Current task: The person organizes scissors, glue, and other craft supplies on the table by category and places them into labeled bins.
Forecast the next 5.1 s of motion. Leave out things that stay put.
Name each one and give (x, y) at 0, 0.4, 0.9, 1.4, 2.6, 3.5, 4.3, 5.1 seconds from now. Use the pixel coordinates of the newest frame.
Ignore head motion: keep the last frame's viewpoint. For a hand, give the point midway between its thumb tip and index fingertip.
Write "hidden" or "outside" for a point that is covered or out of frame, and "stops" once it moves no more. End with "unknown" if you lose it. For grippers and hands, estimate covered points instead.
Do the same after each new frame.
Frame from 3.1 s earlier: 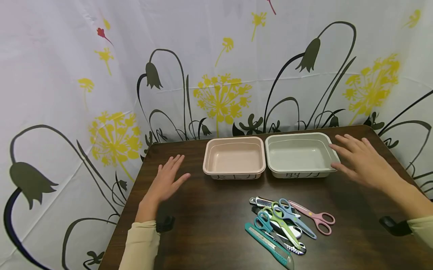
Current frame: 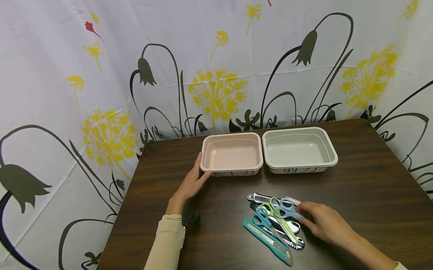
light blue scissors: (295, 213) (299, 207) (309, 165) (308, 159) (306, 161) (297, 161) stops
right hand: (286, 214) (290, 208) (303, 168) (304, 158) (303, 159) (305, 160) (294, 171) (267, 213)

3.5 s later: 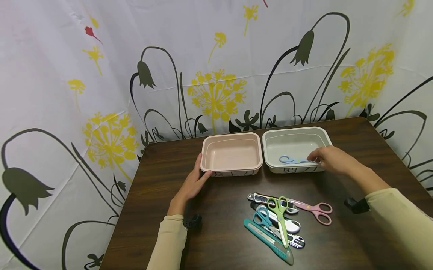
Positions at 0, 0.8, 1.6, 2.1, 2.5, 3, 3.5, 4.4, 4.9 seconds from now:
green scissors: (280, 217) (280, 217) (281, 221) (282, 220) (282, 220) (282, 218) (291, 193) (307, 163) (305, 161)
right hand: (304, 159) (293, 170) (268, 212) (268, 213) (270, 214) (273, 211) (285, 188) (297, 162) (300, 161)

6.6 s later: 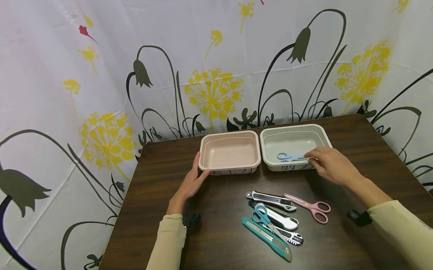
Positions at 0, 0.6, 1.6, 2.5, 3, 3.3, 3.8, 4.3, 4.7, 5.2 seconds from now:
pink scissors: (310, 205) (310, 205) (305, 204) (304, 203) (304, 202) (304, 202) (306, 202) (305, 187) (304, 163) (300, 158)
right hand: (297, 158) (295, 170) (295, 203) (296, 203) (298, 204) (298, 204) (300, 203) (301, 188) (300, 164) (298, 157)

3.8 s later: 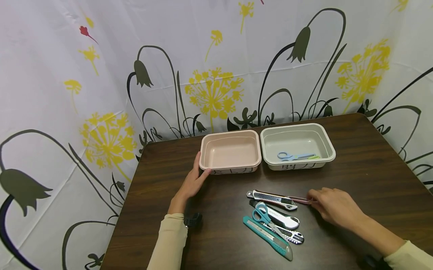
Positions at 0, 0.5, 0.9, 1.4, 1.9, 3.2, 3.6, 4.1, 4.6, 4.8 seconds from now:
pink scissors: (306, 201) (305, 186) (304, 161) (300, 157) (299, 160) hidden hidden (316, 158) stops
right hand: (300, 202) (302, 186) (300, 163) (298, 156) (298, 160) (300, 156) (296, 170) (267, 210) (260, 217) (261, 217)

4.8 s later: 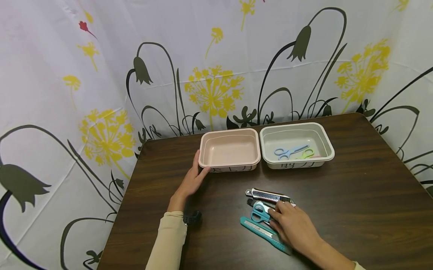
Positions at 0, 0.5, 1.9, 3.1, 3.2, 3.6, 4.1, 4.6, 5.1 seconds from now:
teal scissors: (267, 217) (267, 220) (278, 200) (300, 155) (300, 155) (299, 156) (298, 159) (293, 157) (292, 157)
right hand: (260, 215) (262, 218) (275, 197) (296, 153) (296, 154) (296, 156) (296, 157) (298, 156) (297, 160)

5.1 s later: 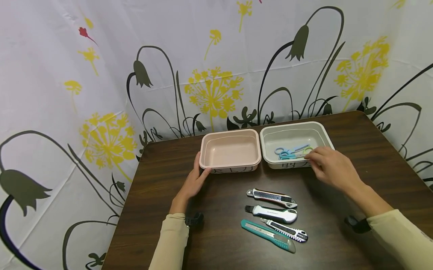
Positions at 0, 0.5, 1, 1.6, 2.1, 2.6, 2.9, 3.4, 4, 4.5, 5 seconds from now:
silver and black utility knife: (271, 197) (271, 197) (271, 197) (271, 198) (270, 200) (269, 199) (264, 191) (250, 166) (244, 158) (240, 159) (238, 159)
right hand: (297, 160) (275, 180) (265, 194) (263, 197) (264, 200) (263, 196) (258, 189) (246, 164) (239, 155) (233, 156) (231, 157)

